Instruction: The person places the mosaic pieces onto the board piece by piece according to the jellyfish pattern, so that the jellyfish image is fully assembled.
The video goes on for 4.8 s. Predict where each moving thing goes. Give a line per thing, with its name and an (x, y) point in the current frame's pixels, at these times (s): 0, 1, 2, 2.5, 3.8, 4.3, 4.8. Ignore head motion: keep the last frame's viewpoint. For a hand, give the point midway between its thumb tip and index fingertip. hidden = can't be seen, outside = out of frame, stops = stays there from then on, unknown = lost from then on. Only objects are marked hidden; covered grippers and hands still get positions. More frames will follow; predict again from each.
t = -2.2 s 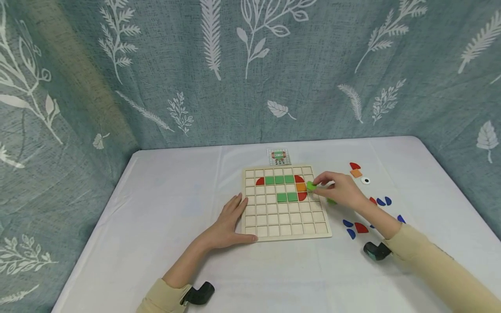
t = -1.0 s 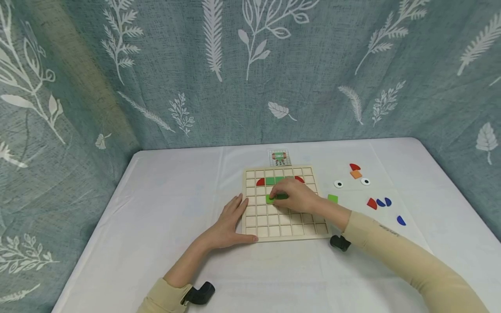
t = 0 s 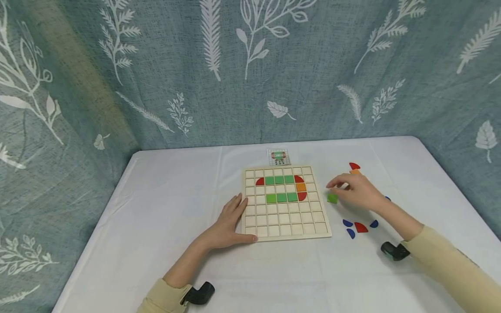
red quarter-circle tile: (367, 202) (360, 201) (265, 199) (262, 198) stops
right hand: (317, 188) (344, 200) (254, 201) (251, 198) (295, 183) (343, 175) (335, 175)

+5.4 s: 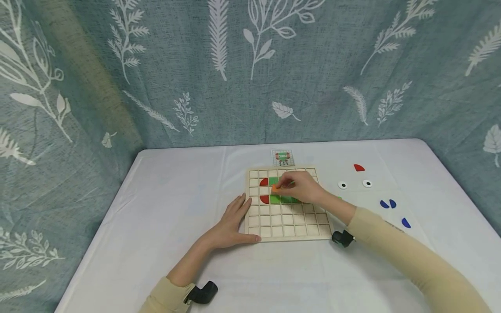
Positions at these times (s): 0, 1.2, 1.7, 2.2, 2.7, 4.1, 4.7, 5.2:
orange square tile: (276, 189) (264, 190) stops
round white eye tile: (343, 185) hidden (343, 185) (326, 183) (295, 187) stops
round white eye tile: (367, 183) (367, 183) (367, 183) (367, 183) (367, 183) (366, 182) (356, 185) (307, 184)
right hand: (267, 190) (296, 183) (330, 184) (313, 184) (283, 188) (351, 182) (342, 184) (294, 184)

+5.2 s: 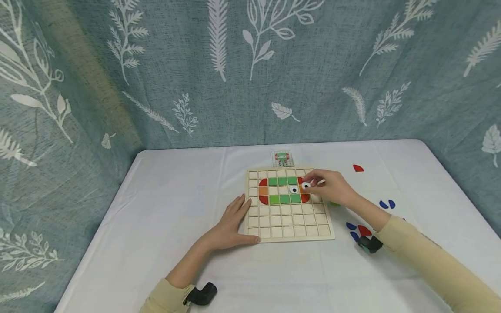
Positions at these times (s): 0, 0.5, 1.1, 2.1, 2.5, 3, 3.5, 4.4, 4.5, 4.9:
round white eye tile: (306, 185) (274, 190) stops
light green square tile: (334, 203) (334, 203) (334, 203) (334, 203) (335, 199) (295, 205) (286, 209) stops
right hand: (293, 185) (261, 189) (271, 184) (330, 198) (322, 197) (286, 204) (276, 209) (341, 168) (341, 168) (338, 171)

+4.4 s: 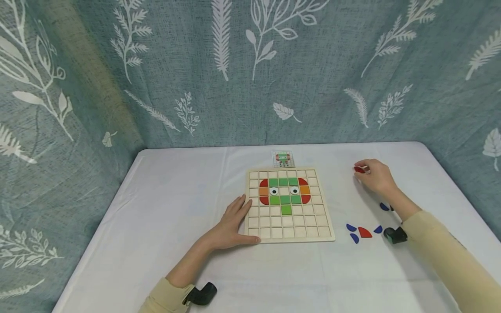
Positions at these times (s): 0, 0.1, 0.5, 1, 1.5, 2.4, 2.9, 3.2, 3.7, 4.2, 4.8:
red quarter-circle tile: (359, 170) (359, 169) (355, 173) (342, 178) (304, 206) (297, 208) stops
red quarter-circle tile: (365, 232) (365, 232) (365, 232) (365, 232) (365, 232) (365, 232) (363, 230) (362, 230) (357, 223) (308, 215) (277, 209)
right hand: (342, 169) (342, 169) (339, 172) (327, 178) (291, 206) (305, 209) (345, 229) (348, 230) (343, 222) (297, 214) (266, 209)

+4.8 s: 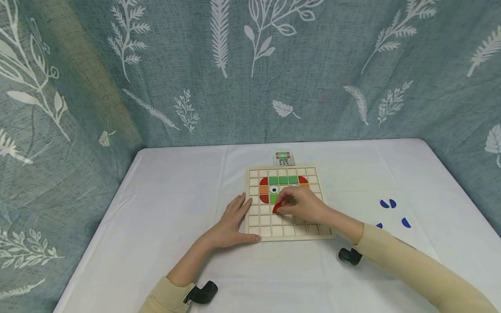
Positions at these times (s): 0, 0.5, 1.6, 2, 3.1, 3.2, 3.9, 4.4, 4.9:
blue semicircle tile: (351, 225) (351, 225) (351, 225) (351, 225) (346, 214) (346, 212) (343, 213) (321, 210) (300, 212)
right hand: (267, 207) (265, 208) (296, 207) (330, 215) (331, 214) (329, 213) (327, 215) (308, 211) (287, 213)

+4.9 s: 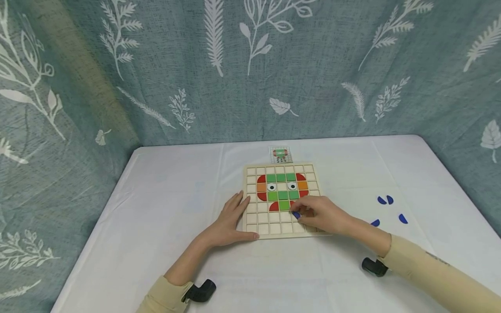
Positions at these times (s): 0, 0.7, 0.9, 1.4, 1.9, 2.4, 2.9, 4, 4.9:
blue semicircle tile: (354, 235) (354, 235) (354, 235) (349, 226) (348, 228) (346, 229) (336, 225) (299, 225) (299, 227)
right hand: (284, 215) (313, 215) (329, 225) (333, 227) (332, 227) (327, 229) (319, 226) (284, 226) (358, 221)

